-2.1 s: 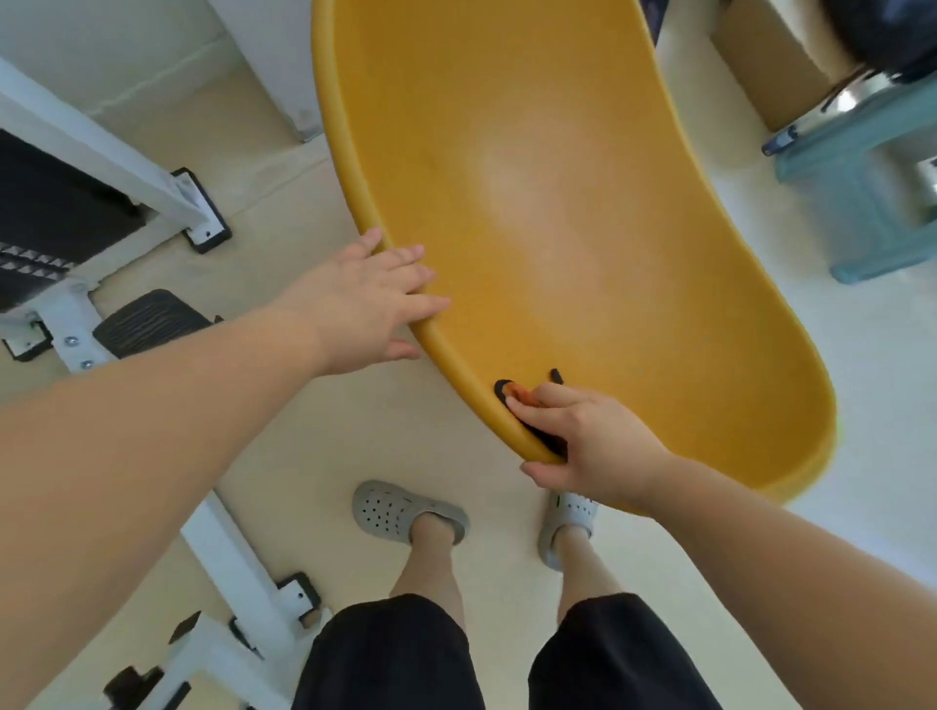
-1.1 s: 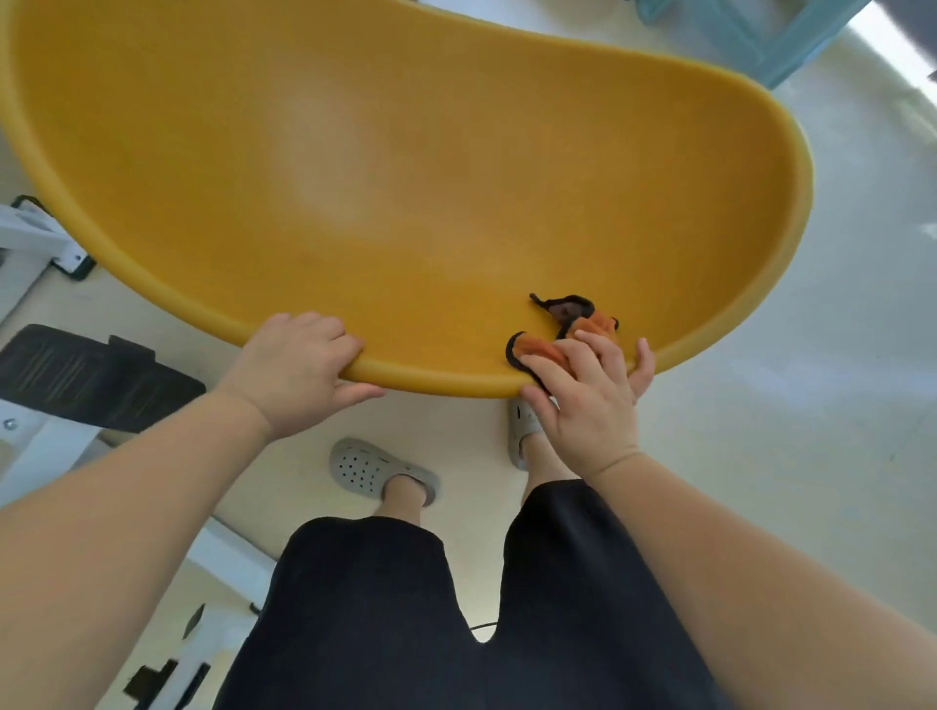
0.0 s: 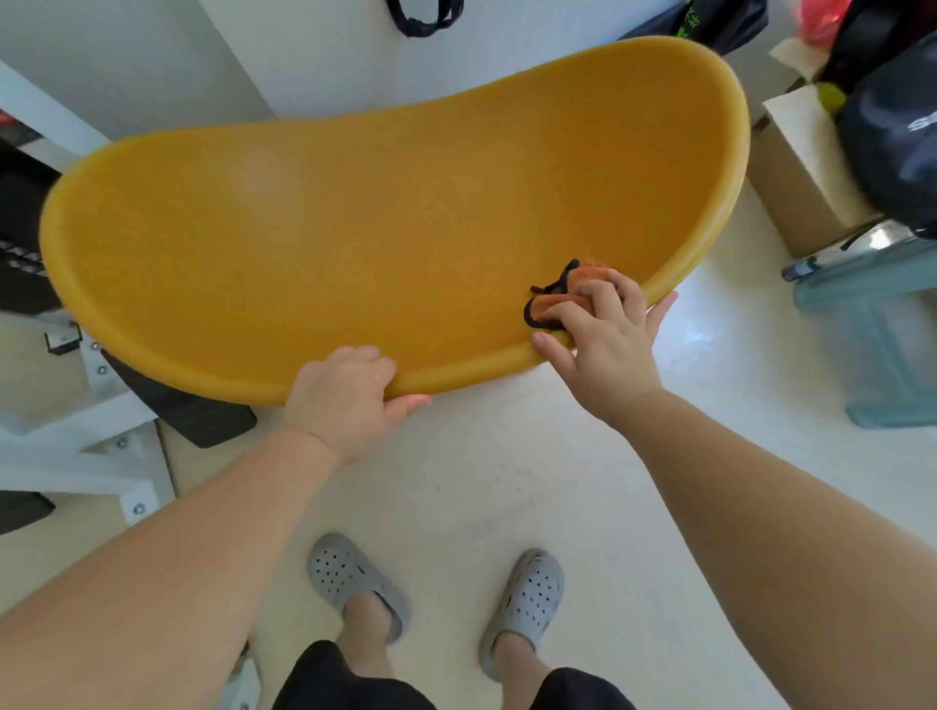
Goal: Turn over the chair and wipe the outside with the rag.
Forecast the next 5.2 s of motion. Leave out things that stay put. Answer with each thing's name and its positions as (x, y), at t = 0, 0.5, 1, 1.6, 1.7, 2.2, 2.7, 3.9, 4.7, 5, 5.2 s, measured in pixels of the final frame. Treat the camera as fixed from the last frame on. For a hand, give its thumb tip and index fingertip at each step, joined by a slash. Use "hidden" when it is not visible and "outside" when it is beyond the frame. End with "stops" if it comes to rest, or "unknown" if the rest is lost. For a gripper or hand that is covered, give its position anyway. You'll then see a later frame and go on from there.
yellow plastic chair: (395, 242) (383, 164) (404, 159) (587, 109) (596, 132) (621, 225) (636, 209) (701, 168) (721, 154) (711, 155) (713, 155)
orange rag with black trim: (567, 293) (582, 180) (582, 189) (846, 173) (798, 233) (711, 219) (686, 157) (676, 173) (684, 102) (714, 160) (691, 91)
left hand: (428, 389)/(378, 391) (469, 304)/(418, 303) (477, 308)/(427, 293) (713, 186)/(666, 175) (710, 175)/(674, 164) (710, 109)/(689, 100) (728, 71)/(708, 81) (737, 81)/(723, 77) (743, 79)/(751, 76) (735, 80)/(733, 66) (731, 80)/(743, 70)
right hand: (537, 332)/(545, 325) (569, 215)/(580, 202) (580, 209)/(581, 212) (861, 166)/(841, 186) (811, 195)/(794, 216) (729, 204)/(736, 181) (683, 155)/(700, 128) (666, 139)/(690, 103) (740, 20)/outside (726, 129)/(705, 94) (749, 28)/outside

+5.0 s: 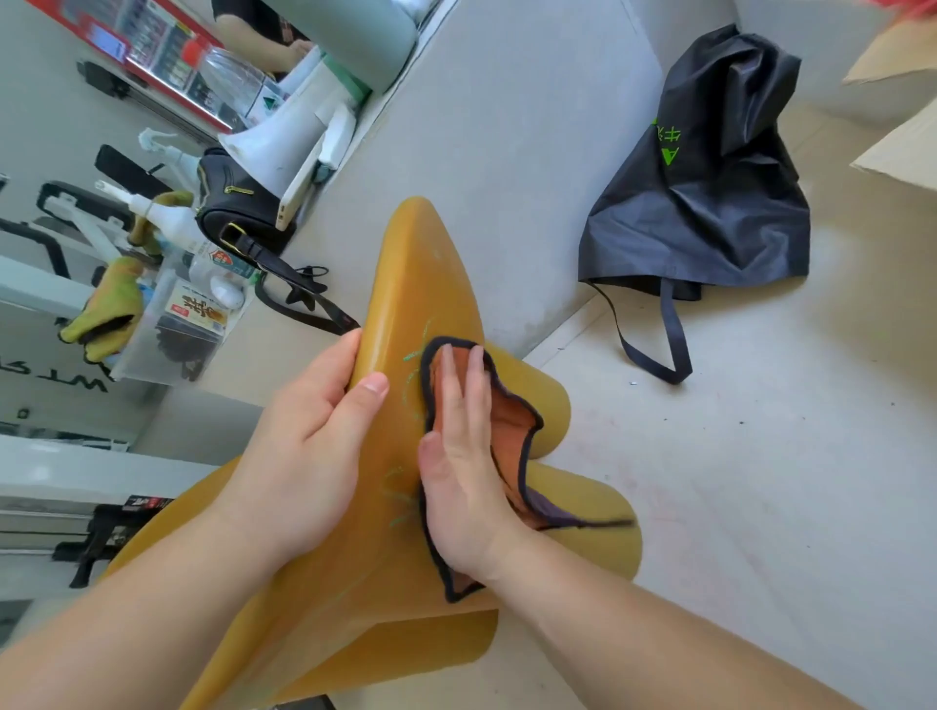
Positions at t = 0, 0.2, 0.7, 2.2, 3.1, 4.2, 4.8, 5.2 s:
yellow plastic chair: (388, 498) (386, 501) (383, 492) (395, 491) (419, 475) (328, 683) outside (319, 701)
orange rag with black trim: (490, 454) (467, 337) (463, 391) (494, 339) (483, 345) (467, 537) (501, 510) (461, 520)
left hand: (377, 372)/(413, 329) (382, 369)/(415, 334) (376, 369)/(403, 317) (385, 383)/(378, 290) (386, 367)/(391, 279) (320, 536)/(322, 439) (265, 622)/(296, 513) (272, 618)/(298, 496)
right hand: (426, 431)/(446, 354) (451, 249)/(431, 220) (427, 353)/(404, 281) (444, 270)/(436, 227) (470, 271)/(460, 259) (398, 497)/(437, 418) (449, 439)/(478, 385) (343, 472)/(357, 389)

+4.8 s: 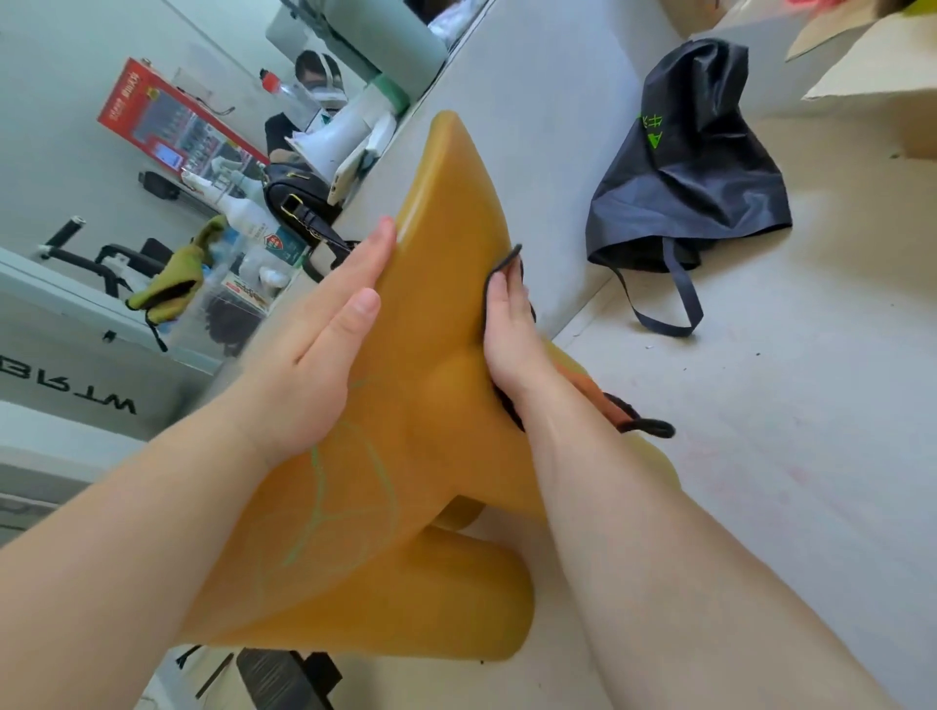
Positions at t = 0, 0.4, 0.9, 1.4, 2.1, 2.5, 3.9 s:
yellow plastic chair: (403, 432) (397, 417) (394, 438) (396, 446) (393, 425) (406, 386) (404, 428)
orange rag with black trim: (542, 359) (515, 297) (478, 334) (511, 402) (547, 406) (634, 481) (604, 488)
left hand: (366, 287)/(388, 227) (373, 284)/(386, 231) (368, 274)/(388, 230) (422, 329)/(397, 241) (478, 401)/(454, 328) (531, 453)/(517, 386) (488, 471)/(501, 434)
right hand: (495, 269)/(515, 248) (421, 219)/(431, 165) (382, 277)/(398, 211) (412, 358)/(457, 298) (464, 393)/(482, 338) (607, 435)/(614, 417) (575, 424)/(598, 415)

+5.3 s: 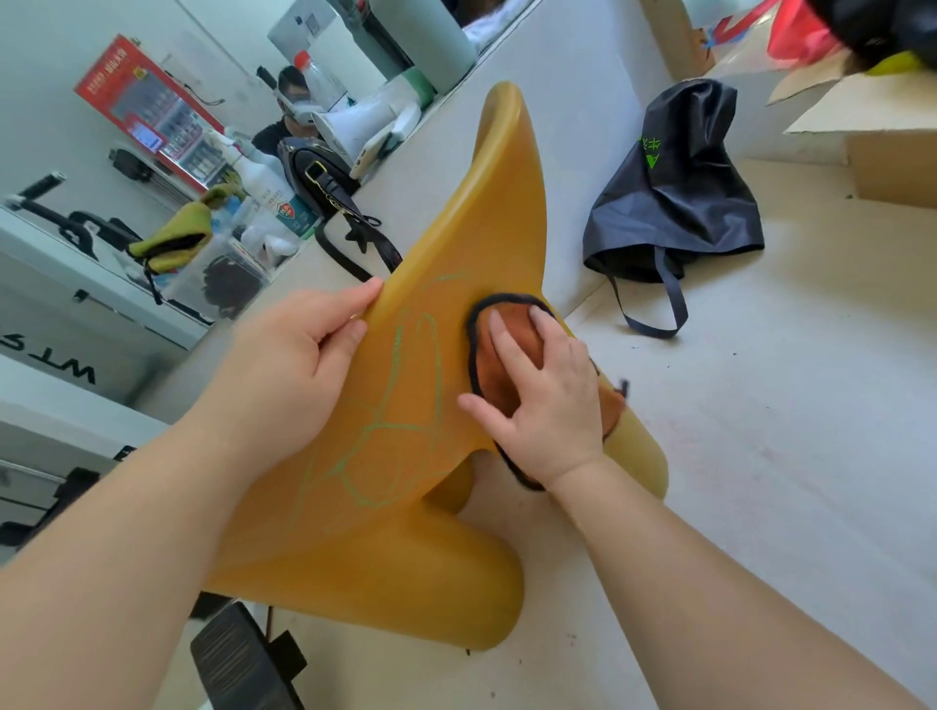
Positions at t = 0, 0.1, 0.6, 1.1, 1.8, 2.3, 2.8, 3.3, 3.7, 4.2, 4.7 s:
yellow plastic chair: (417, 410) (423, 405) (466, 397) (475, 356) (488, 346) (486, 329) (484, 347) (472, 359) (463, 379) (452, 393) (461, 389)
orange rag with black trim: (527, 381) (546, 400) (621, 300) (561, 219) (591, 244) (570, 228) (559, 325) (569, 307) (547, 381) (542, 413) (519, 300)
left hand: (355, 322)/(382, 274) (375, 303)/(400, 253) (478, 174)/(486, 143) (451, 224)/(477, 173) (458, 213)/(477, 171) (465, 220)/(483, 171) (456, 223)/(484, 188) (437, 215)/(477, 174) (432, 216)/(465, 195) (399, 326)/(433, 237) (399, 317)/(441, 235)
right hand: (467, 388)/(494, 319) (480, 394)/(496, 336) (564, 264)/(573, 220) (485, 177)/(500, 124) (537, 177)/(554, 167) (510, 168)/(534, 147) (474, 307)/(502, 252) (474, 298)/(507, 237) (488, 349)/(516, 307) (502, 356)/(532, 347) (516, 310)/(496, 242)

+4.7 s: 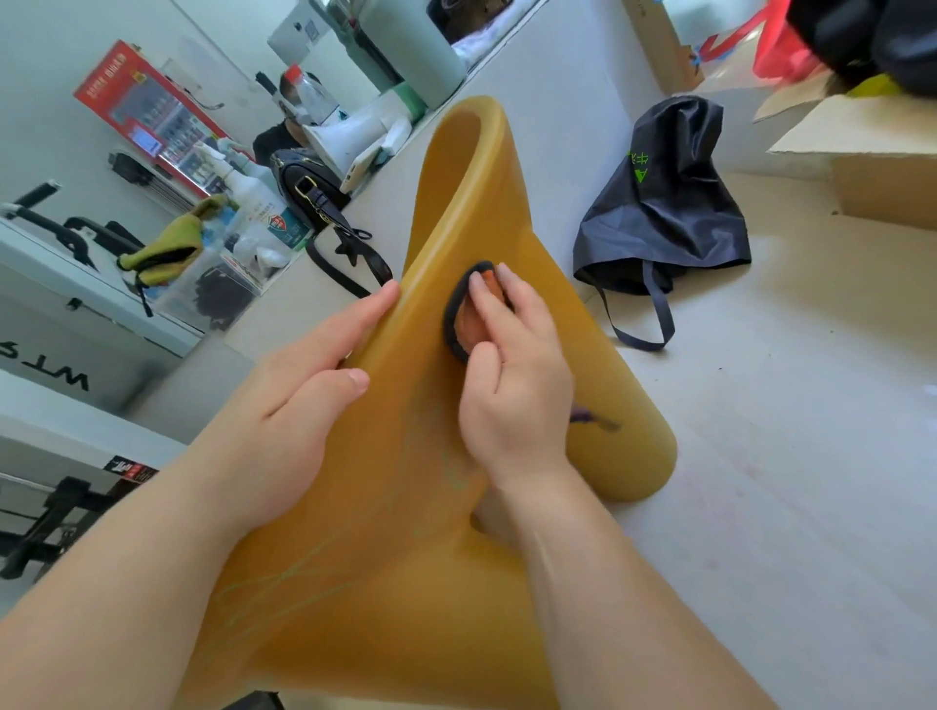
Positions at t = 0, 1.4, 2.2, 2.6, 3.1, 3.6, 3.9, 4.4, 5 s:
yellow plastic chair: (425, 425) (415, 402) (406, 443) (403, 437) (404, 434) (405, 437) (402, 439) (397, 457) (367, 488)
orange rag with black trim: (490, 329) (508, 392) (524, 438) (483, 382) (482, 432) (492, 444) (497, 389) (440, 468) (445, 501)
left hand: (363, 355)/(407, 273) (348, 357)/(403, 274) (350, 352)/(397, 280) (352, 357)/(394, 283) (351, 357)/(398, 283) (348, 351)/(398, 281) (351, 361)/(394, 285) (350, 356)/(385, 293) (269, 475)/(300, 414)
right hand: (486, 340)/(469, 272) (456, 343)/(490, 286) (475, 378)/(506, 332) (437, 327)/(472, 262) (474, 351)/(514, 323) (496, 368)/(528, 344) (425, 301)/(458, 234) (385, 415)/(437, 348) (410, 448)/(466, 393)

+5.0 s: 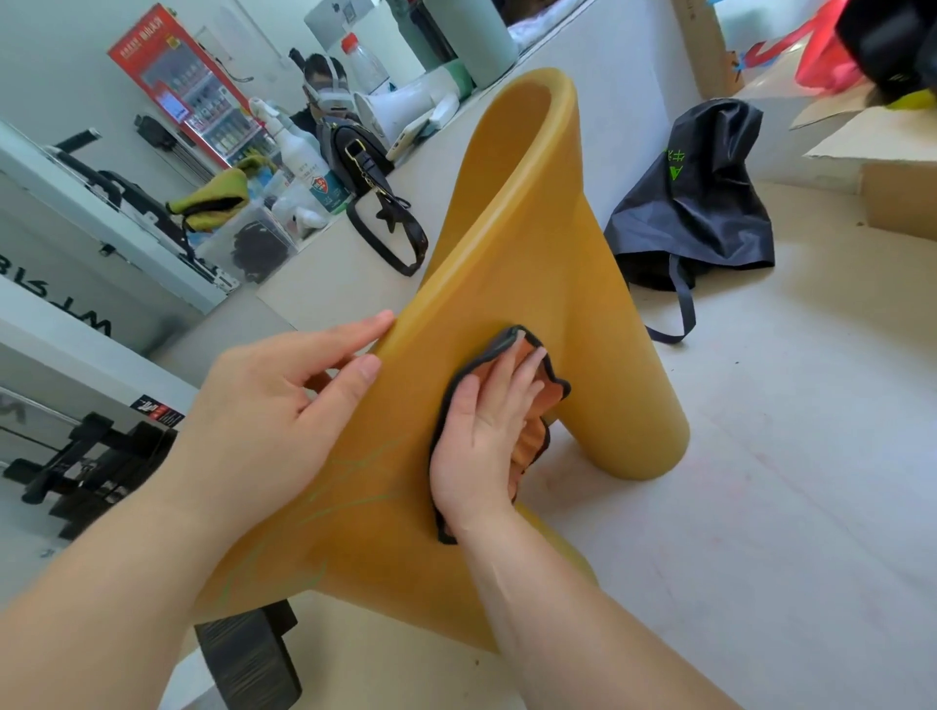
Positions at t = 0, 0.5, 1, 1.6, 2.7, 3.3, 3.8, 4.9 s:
yellow plastic chair: (454, 381) (442, 394) (443, 380) (372, 406) (369, 440) (418, 398) (415, 392) (407, 403)
orange rag with black trim: (501, 422) (524, 412) (570, 367) (516, 380) (443, 499) (472, 510) (491, 498) (472, 549)
left hand: (373, 356)/(398, 311) (372, 355)/(398, 314) (374, 356)/(404, 314) (354, 375)/(392, 315) (338, 394)/(374, 332) (333, 405)/(368, 337) (334, 403)/(369, 335) (336, 397)/(371, 335)
right hand: (474, 370)/(527, 327) (532, 352)/(564, 334) (536, 274)/(565, 242) (469, 299)/(508, 242) (431, 418)/(488, 384) (464, 420)/(513, 396) (493, 417)/(525, 404) (432, 490)/(481, 446)

